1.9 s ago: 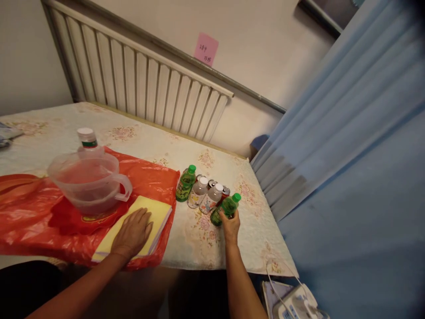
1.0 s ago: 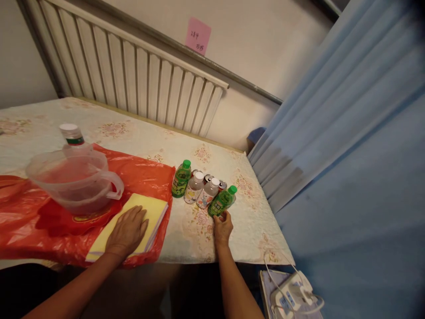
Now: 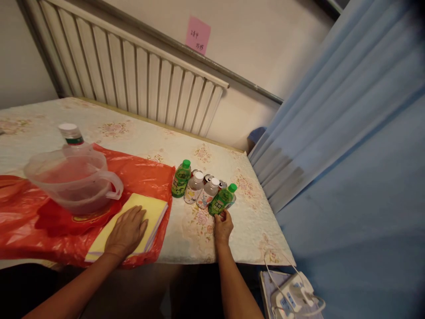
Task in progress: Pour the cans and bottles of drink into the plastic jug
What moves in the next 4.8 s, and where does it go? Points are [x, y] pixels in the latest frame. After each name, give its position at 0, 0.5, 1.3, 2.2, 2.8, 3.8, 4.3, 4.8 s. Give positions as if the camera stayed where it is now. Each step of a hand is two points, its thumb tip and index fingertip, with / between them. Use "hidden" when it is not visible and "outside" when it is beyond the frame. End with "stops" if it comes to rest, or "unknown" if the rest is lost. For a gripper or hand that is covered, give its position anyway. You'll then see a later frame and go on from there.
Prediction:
clear bottle with red and green label: [76, 147] [76, 147] [76, 147] [74, 156] [138, 185] [136, 226] [138, 224] [131, 231]
white bottle cap: [68, 129] [68, 129] [68, 129] [82, 137] [147, 164] hidden hidden hidden
left hand: [146, 220]/[146, 212] [144, 222]/[145, 214] [137, 228]/[145, 221] [137, 232]/[144, 225] [137, 222]/[132, 197] [111, 252]/[127, 219] [104, 257]/[124, 225] [90, 269]/[120, 230]
right hand: [217, 214]/[222, 209] [218, 217]/[222, 215] [153, 187]/[158, 185] [78, 141]/[69, 135] [143, 169]/[139, 163] [119, 208]/[124, 211] [129, 209]/[136, 201] [90, 179]/[106, 190]

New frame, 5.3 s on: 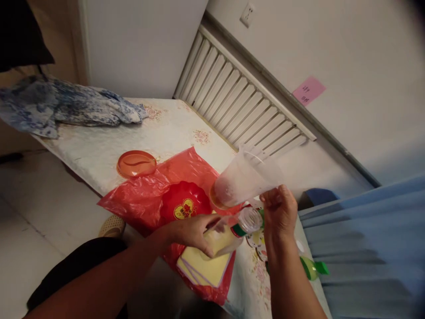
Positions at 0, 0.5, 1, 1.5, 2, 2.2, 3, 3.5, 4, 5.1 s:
clear bottle with red and green label: [230, 233] [214, 192] [209, 195] [209, 197] [211, 197] [211, 197] [210, 199] [209, 198] hidden [209, 199]
translucent plastic jug: [244, 180] [268, 197] [267, 212] [266, 208] [270, 205] [270, 205] [272, 204] [272, 203] [272, 202] [275, 199]
left hand: [212, 259]/[227, 228] [206, 211]/[210, 187] [197, 210]/[202, 190] stops
right hand: [281, 185]/[281, 202] [308, 191]/[313, 211] [297, 193]/[307, 208] [290, 186]/[302, 198] [287, 182]/[300, 194] [286, 182]/[297, 192] [282, 180]/[296, 191] [281, 179]/[295, 190] [281, 179]/[296, 189] [287, 177]/[296, 187]

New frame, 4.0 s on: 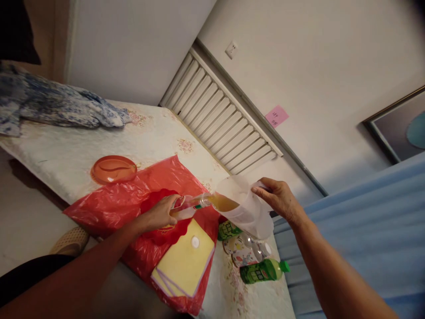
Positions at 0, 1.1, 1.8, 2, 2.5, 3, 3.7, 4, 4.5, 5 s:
clear bottle with red and green label: hidden [190, 207] [190, 207] [190, 207] [193, 208] [192, 210] [204, 247] [210, 258] [213, 291] [216, 273]
white bottle cap: [195, 241] [195, 241] [195, 241] [195, 241] [195, 241] [195, 241] [196, 241] [196, 241] [197, 241] [205, 240]
translucent plastic jug: [245, 208] [248, 206] [246, 208] [241, 211] [233, 204] [208, 169] [183, 192] [182, 197] stops
right hand: [251, 188]/[263, 197] [256, 187]/[263, 195] [254, 189]/[266, 198] [252, 192]/[263, 201] [255, 183]/[260, 195] [231, 164]/[233, 171] [212, 191]/[214, 200] [207, 200]/[203, 205] [200, 242]/[205, 229] [204, 247]/[206, 239]

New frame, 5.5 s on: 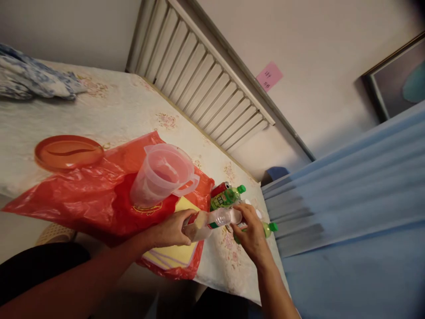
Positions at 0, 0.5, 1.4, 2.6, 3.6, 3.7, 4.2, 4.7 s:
white bottle cap: [237, 215] [234, 209] [226, 210] [227, 211] [225, 210] stops
right hand: [233, 221]/[231, 209] [231, 217]/[228, 201] [223, 217]/[219, 206] [225, 216]/[221, 206] [222, 214]/[223, 203] [223, 212]/[224, 199] [221, 212]/[223, 201] [221, 210]/[222, 204]

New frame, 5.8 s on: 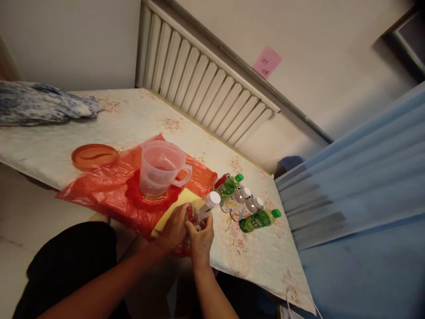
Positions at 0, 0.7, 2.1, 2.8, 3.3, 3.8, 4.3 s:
clear bottle with red and green label: [201, 211] [220, 219] [271, 247] [271, 233] stops
white bottle cap: [214, 198] [241, 205] [289, 239] [287, 225] stops
left hand: [192, 220]/[192, 206] [192, 230]/[191, 214] [189, 211]/[190, 206] stops
right hand: [188, 220]/[205, 207] [214, 225]/[222, 215] [267, 250]/[272, 243] [268, 236]/[273, 230] [273, 234]/[280, 229] [273, 235]/[278, 229] [276, 238]/[281, 229]

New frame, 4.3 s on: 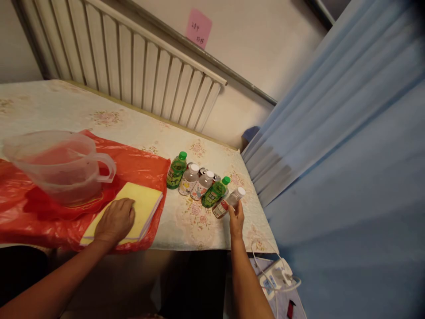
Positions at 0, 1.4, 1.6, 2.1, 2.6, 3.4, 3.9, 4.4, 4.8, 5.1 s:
left hand: [134, 209]/[136, 203] [133, 209]/[135, 203] [133, 208]/[135, 203] [134, 208]/[135, 203] [133, 208]/[135, 204] [130, 210]/[134, 208] [129, 212]/[133, 211] [128, 212]/[133, 210] [131, 211]/[135, 209] [144, 201]/[145, 190]
right hand: [230, 206]/[237, 197] [219, 212]/[224, 206] [219, 213]/[224, 206] [219, 213]/[225, 206] [218, 213]/[224, 206] [218, 215]/[224, 209] stops

